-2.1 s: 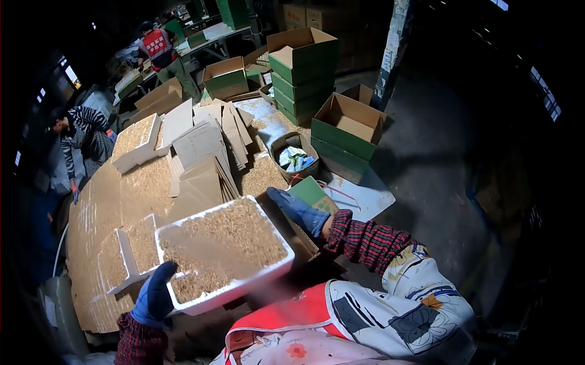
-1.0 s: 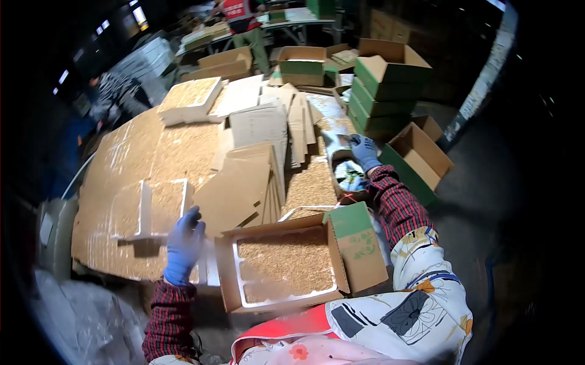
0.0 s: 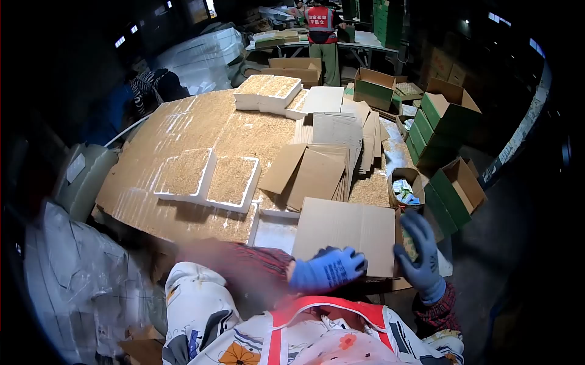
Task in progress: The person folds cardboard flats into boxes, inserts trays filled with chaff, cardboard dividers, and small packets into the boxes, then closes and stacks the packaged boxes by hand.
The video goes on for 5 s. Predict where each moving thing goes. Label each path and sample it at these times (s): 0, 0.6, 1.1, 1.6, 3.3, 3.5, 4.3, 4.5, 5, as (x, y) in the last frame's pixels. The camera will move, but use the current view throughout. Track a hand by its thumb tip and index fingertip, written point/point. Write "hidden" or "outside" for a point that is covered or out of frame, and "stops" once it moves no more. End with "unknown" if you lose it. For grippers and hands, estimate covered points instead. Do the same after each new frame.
green cardboard box: (352, 274) (354, 251) (342, 249) (442, 229) (463, 181) stops
green cardboard box: (421, 232) (421, 232) (421, 232) (421, 232) (393, 245) (420, 256) (410, 259) (418, 261) (406, 252)
cardboard divider sheet: (346, 235) (360, 253) (342, 257) (452, 243) (474, 185) stops
left hand: (347, 266)/(359, 260) (327, 268)/(343, 247) (303, 251)/(301, 242) (403, 202)/(401, 191) (331, 294)/(340, 262) (347, 273)/(366, 255) (406, 241)/(421, 220) (403, 269)/(417, 257) (383, 261)/(389, 253)
right hand: (399, 250)/(408, 223) (401, 229)/(402, 213) (373, 244)/(379, 238) (468, 246)/(468, 237) (437, 250)/(438, 237) (468, 206)/(450, 204) (418, 237)/(412, 230) (450, 281)/(447, 246) (422, 259)/(423, 247)

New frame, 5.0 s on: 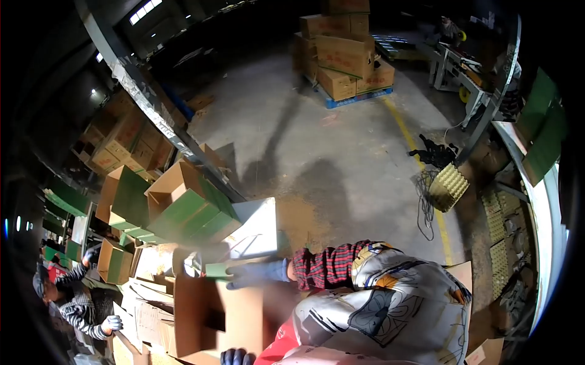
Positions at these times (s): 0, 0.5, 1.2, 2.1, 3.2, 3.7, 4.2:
green cardboard box: (224, 315) (211, 339) (228, 330) (206, 338) (214, 301) (241, 312) (207, 345)
white foam tray of chaff: hidden hidden hidden outside (204, 356) (217, 333) (234, 334)
left hand: (230, 345)/(227, 331) (198, 352)/(186, 343) (210, 364)/(196, 360) outside outside outside/(214, 363) (242, 351)/(220, 363)
right hand: (233, 292)/(227, 280) (204, 315)/(192, 295) (221, 310)/(208, 291) (218, 288)/(212, 276) (219, 294)/(213, 288) (229, 295)/(215, 295) (185, 279)/(186, 266)

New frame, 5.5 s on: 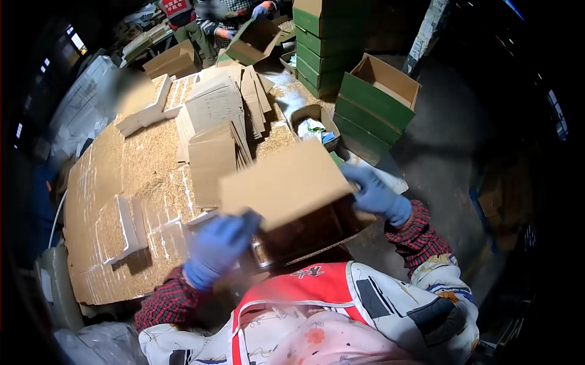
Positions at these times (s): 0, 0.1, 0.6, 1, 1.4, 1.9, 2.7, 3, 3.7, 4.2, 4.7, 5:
green cardboard box: (306, 233) (306, 233) (306, 233) (294, 216) (329, 197) (449, 72) (390, 73) stops
green cardboard box: (360, 186) (360, 186) (360, 186) (360, 186) (360, 186) (360, 186) (296, 214) (303, 215) (322, 229) (297, 209) (302, 206) (291, 203)
cardboard divider sheet: (285, 185) (292, 206) (287, 224) (287, 224) (331, 204) (441, 87) hidden hidden (404, 76) stops
left hand: (241, 235)/(254, 216) (274, 262)/(287, 249) (219, 224)/(219, 210) (249, 228)/(230, 217) (281, 186)/(276, 178) (345, 95)/(342, 77) (277, 272)/(245, 242) (284, 279)/(271, 244) (240, 237)/(236, 210) (309, 223)/(313, 196) (313, 225)/(315, 197) (306, 218)/(307, 195)
right hand: (337, 186)/(330, 174) (360, 165)/(356, 150) (404, 107)/(409, 89) (330, 205)/(321, 194) (355, 189)/(359, 168) (455, 102)/(460, 98) (348, 206)/(360, 193) (364, 189)/(353, 178) (337, 178)/(347, 144) (436, 155)/(424, 136) (463, 70)/(466, 59) (420, 98)/(417, 79)

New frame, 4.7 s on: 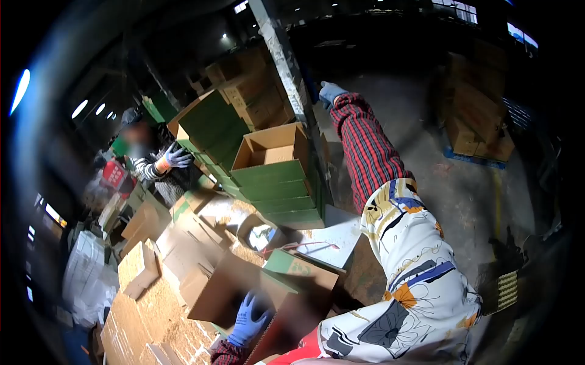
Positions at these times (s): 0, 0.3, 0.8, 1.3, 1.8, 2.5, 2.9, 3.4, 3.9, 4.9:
green cardboard box: (247, 306) (243, 305) (230, 309) (238, 327) (241, 324) (257, 313) (264, 297) (281, 299) (248, 322) (248, 322)
white foam tray of chaff: outside outside outside outside outside (202, 342) (226, 327) (242, 317) (255, 323) (255, 323)
cardboard divider sheet: (200, 298) (200, 298) (200, 298) (200, 298) (200, 298) (200, 298) (200, 298) (200, 298) (200, 298) (177, 285)
small printed packet: hidden hidden hidden hidden hidden hidden hidden hidden (257, 233) (236, 318)
left hand: (271, 312)/(262, 293) (266, 310)/(258, 294) (244, 352)/(233, 327) (243, 337)/(250, 336) outside outside/(184, 363) (201, 358)/(192, 344) (218, 338)/(209, 333) (245, 343)/(234, 342) (157, 295)/(152, 289)
right hand: (321, 97)/(320, 81) (287, 169)/(280, 153) (268, 280)/(269, 262) (254, 274)/(243, 261) (255, 284)/(255, 268) (251, 282)/(252, 280) (249, 282)/(250, 280) (253, 276)/(251, 277) (254, 231)/(255, 229) (252, 284)/(241, 267)

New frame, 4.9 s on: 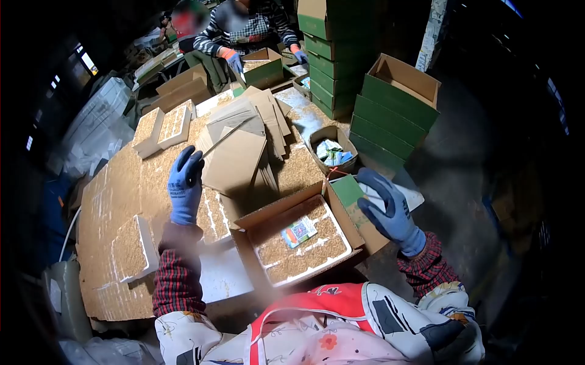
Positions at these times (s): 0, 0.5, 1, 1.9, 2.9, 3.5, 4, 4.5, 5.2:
green cardboard box: (297, 239) (297, 239) (302, 248) (487, 92) (410, 70) stops
green cardboard box: (358, 210) (358, 210) (358, 210) (358, 210) (326, 233) (323, 249) (301, 246) (296, 233) (277, 259)
cardboard divider sheet: (233, 160) (264, 158) (305, 253) (467, 94) hidden hidden hidden hidden hidden
left hand: (200, 162)/(199, 153) (242, 199)/(248, 188) (260, 255)/(259, 238) (367, 90)/(355, 69) (309, 285)/(279, 264) (304, 287)/(296, 253) (295, 235)/(281, 211) (282, 279)/(283, 247) (135, 264)/(146, 265)
right hand: (363, 203)/(363, 177) (370, 203)/(374, 178) (329, 228)/(321, 210) (501, 127)/(506, 120) (372, 238)/(382, 213) (309, 177)/(320, 148) (328, 225)/(317, 206) (341, 213)/(335, 194) (304, 205)/(305, 195)

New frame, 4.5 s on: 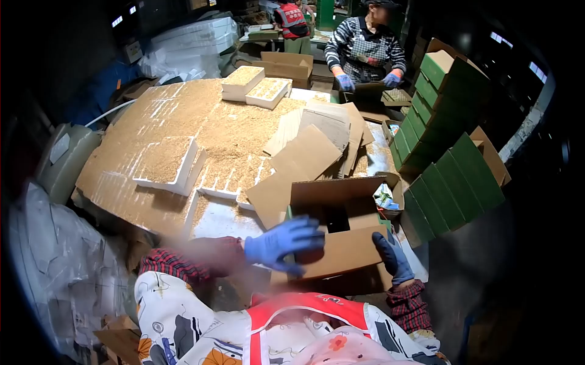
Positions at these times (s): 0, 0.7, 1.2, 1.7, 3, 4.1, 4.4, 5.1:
green cardboard box: (338, 233) (295, 244) (296, 240) (352, 243) (318, 235) (306, 237) (311, 238) (533, 161)
white foam tray of chaff: (166, 163) (162, 163) (186, 183) (301, 230) (318, 235) hidden hidden hidden
cardboard divider sheet: (272, 198) (272, 198) (272, 198) (272, 198) (272, 198) (272, 198) (307, 242) (533, 185)
left hand: (306, 262)/(323, 237) (162, 173)/(169, 181) (174, 204)/(187, 198) (246, 240)/(256, 215) (280, 177)/(276, 161) (258, 217)/(263, 206) (279, 228)/(279, 224) (467, 142)/(458, 125)
right hand: (374, 241)/(377, 226) (348, 220)/(352, 213) (349, 216)/(353, 212) (349, 212)/(346, 207) (387, 197)/(391, 187) (370, 239)/(366, 230) (337, 244)/(350, 239) (537, 208)/(542, 207)

